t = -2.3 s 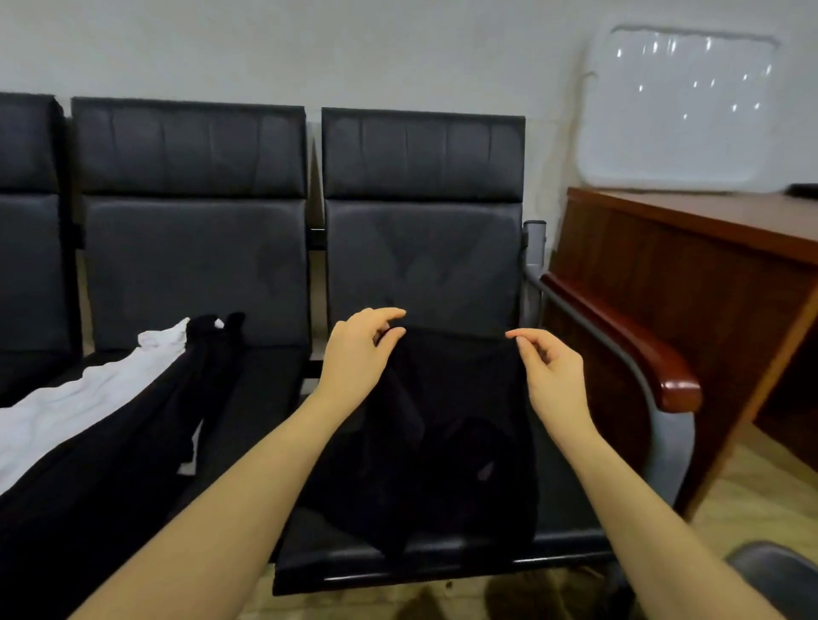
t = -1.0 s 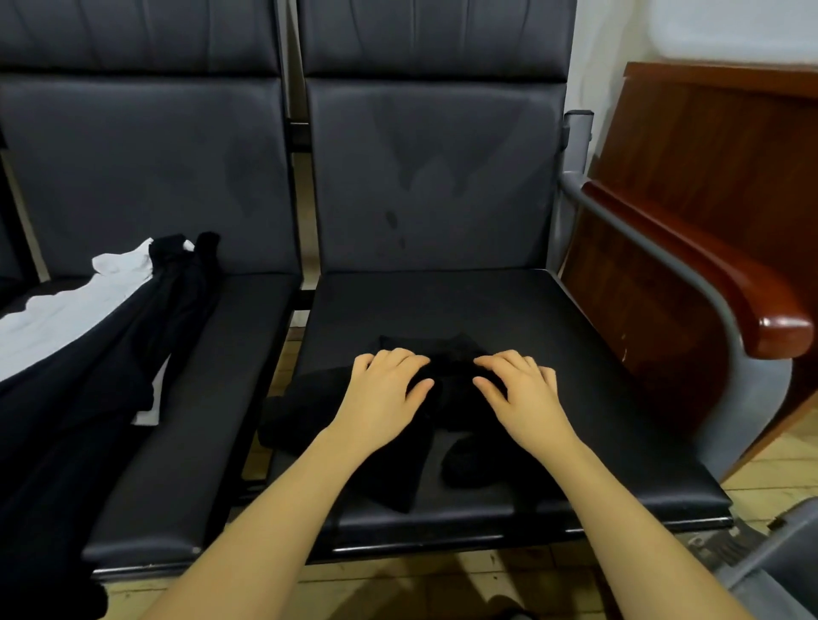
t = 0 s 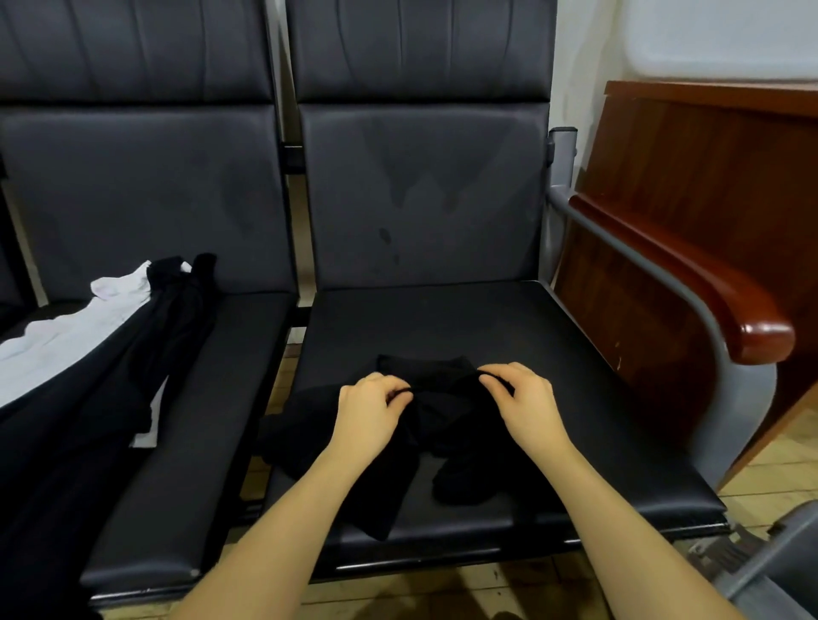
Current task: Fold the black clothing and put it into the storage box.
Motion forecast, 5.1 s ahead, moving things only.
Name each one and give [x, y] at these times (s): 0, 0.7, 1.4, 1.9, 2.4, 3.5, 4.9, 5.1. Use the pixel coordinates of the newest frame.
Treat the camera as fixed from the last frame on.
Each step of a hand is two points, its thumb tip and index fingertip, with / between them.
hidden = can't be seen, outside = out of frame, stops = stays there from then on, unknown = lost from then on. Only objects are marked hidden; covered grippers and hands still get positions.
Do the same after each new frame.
black garment: [428, 428] [424, 439] [364, 456] [398, 473] [409, 476] [438, 460] [433, 485] [443, 487]
left hand: [410, 386]/[411, 378] [357, 339]/[365, 331] [294, 367]/[302, 367] [367, 376]/[365, 367] [398, 386]/[401, 391] [375, 361]/[375, 358] [480, 426]/[471, 416] [481, 448]/[467, 415]
right hand: [483, 375]/[476, 367] [478, 352]/[469, 338] [391, 414]/[396, 386] [442, 398]/[441, 380] [433, 401]/[440, 406] [494, 383]/[497, 370] [489, 400]/[485, 388] [500, 435]/[492, 424]

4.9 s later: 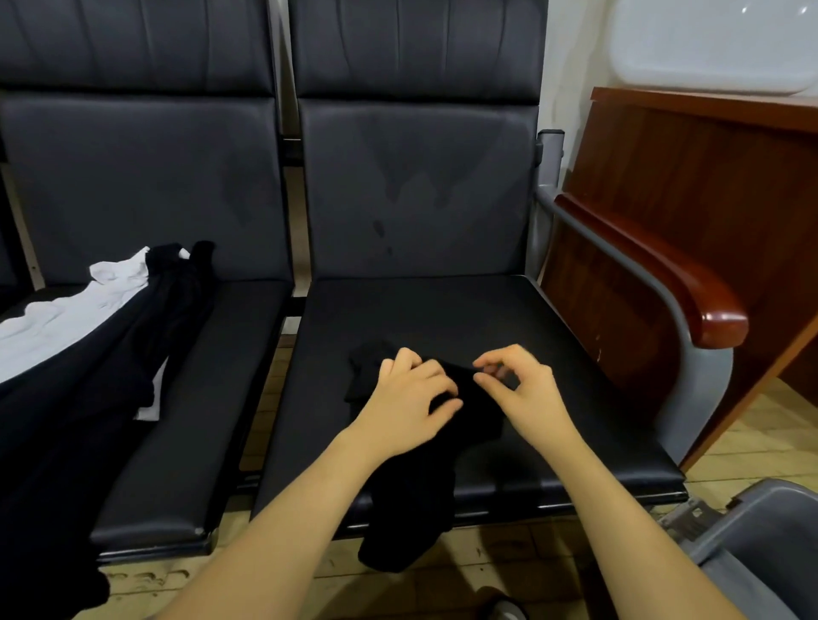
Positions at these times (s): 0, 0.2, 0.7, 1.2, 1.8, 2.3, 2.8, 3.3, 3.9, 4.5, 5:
black garment: [422, 454] [431, 458] [435, 442] [439, 439] [429, 451] [402, 447] [393, 445] [390, 452] [388, 385] [456, 380] [433, 407]
left hand: [466, 399]/[458, 393] [466, 421]/[454, 394] [456, 368]/[456, 363] [431, 355]/[436, 351] [407, 380]/[424, 371] [329, 431]/[345, 416] [315, 432]/[310, 427] [307, 397]/[304, 396] [288, 171]/[293, 165] outside [268, 165]/[253, 144]
right hand: [474, 377]/[471, 367] [483, 411]/[476, 401] [471, 402]/[480, 379] [487, 370]/[474, 357] [481, 377]/[471, 365] [446, 408]/[437, 403] [426, 415]/[422, 415] [443, 401]/[435, 395] [522, 188]/[508, 181] outside [709, 91]/[670, 93]

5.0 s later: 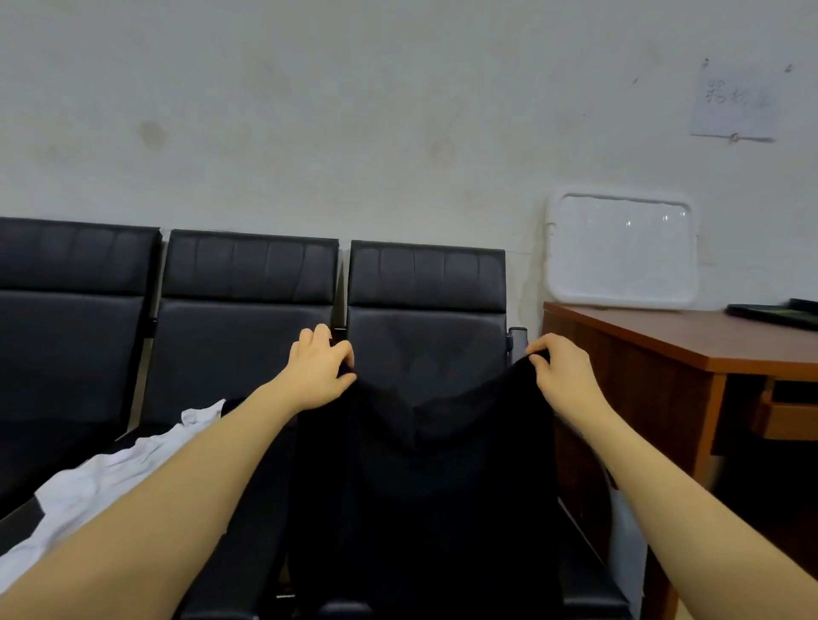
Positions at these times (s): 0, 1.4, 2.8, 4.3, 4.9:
black garment: [428, 499] [453, 505] [430, 608] [432, 517] [442, 546]
left hand: [356, 371]/[349, 360] [354, 328]/[355, 325] [340, 521]/[362, 516] [375, 427]/[372, 430] [352, 522]/[345, 530]
right hand: [538, 352]/[526, 350] [568, 334]/[563, 332] [507, 525]/[503, 523] [488, 431]/[485, 432] [506, 526]/[504, 533]

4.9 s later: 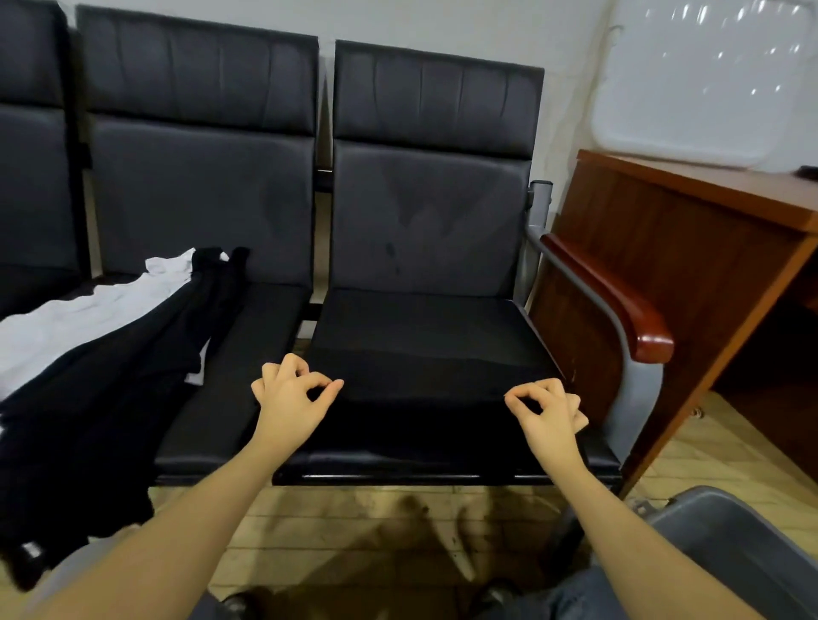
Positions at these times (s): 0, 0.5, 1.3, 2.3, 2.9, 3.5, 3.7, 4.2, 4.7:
black garment: [435, 409] [425, 411] [415, 398] [424, 403] [463, 409] [459, 401] [454, 396] [454, 396] [441, 392]
left hand: [336, 383]/[329, 390] [362, 410]/[349, 385] [316, 373]/[306, 354] [392, 340]/[398, 318] [498, 358]/[501, 337] [439, 365]/[442, 352] [440, 372]/[444, 355] [430, 370]/[433, 352] [417, 389]/[419, 366]
right hand: [507, 394]/[505, 401] [440, 421]/[454, 396] [411, 384]/[411, 364] [438, 383]/[437, 367] [515, 382]/[508, 375] [473, 365]/[466, 352] [463, 372]/[461, 364] [471, 367]/[469, 356] [447, 368]/[446, 353]

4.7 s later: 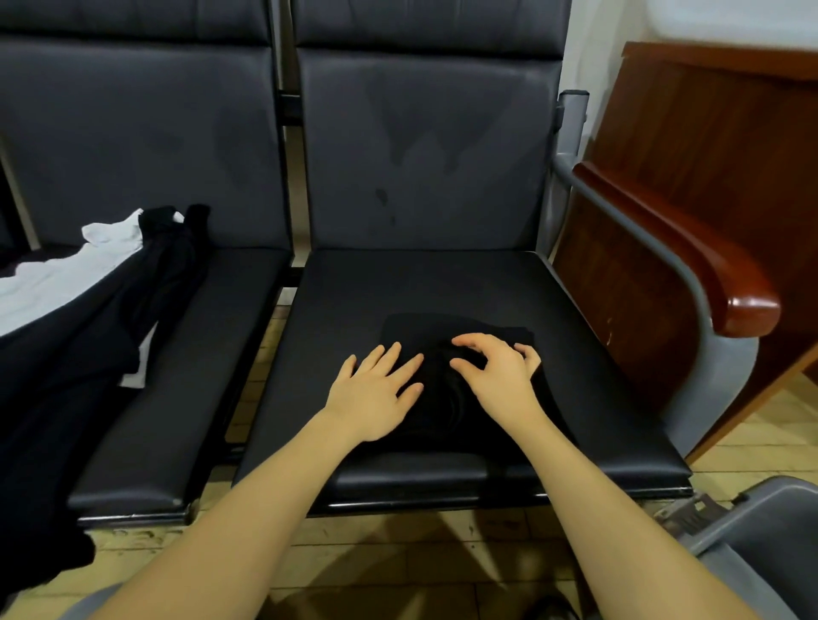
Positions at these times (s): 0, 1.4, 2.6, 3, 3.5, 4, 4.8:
black garment: [447, 390] [438, 413] [468, 396] [781, 451] outside outside outside
left hand: [417, 381]/[420, 348] [404, 380]/[398, 341] [414, 306]/[421, 275] [677, 317]/[692, 280] outside [755, 601]/[759, 566] outside
right hand: [455, 352]/[453, 331] [479, 384]/[476, 363] [554, 329]/[543, 296] outside outside outside outside

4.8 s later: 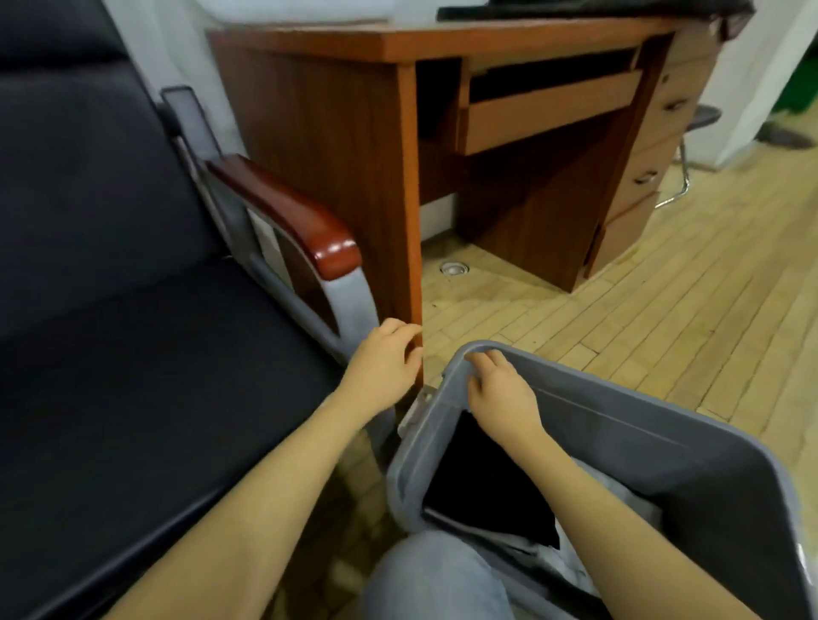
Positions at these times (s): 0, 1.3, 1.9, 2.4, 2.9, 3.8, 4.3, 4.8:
black garment: outside outside outside outside outside outside outside [60, 578]
left hand: [420, 345]/[420, 323] outside outside outside outside outside outside outside
right hand: [471, 369]/[466, 350] outside outside outside outside outside [130, 427]/[138, 419] [94, 349]/[98, 340]

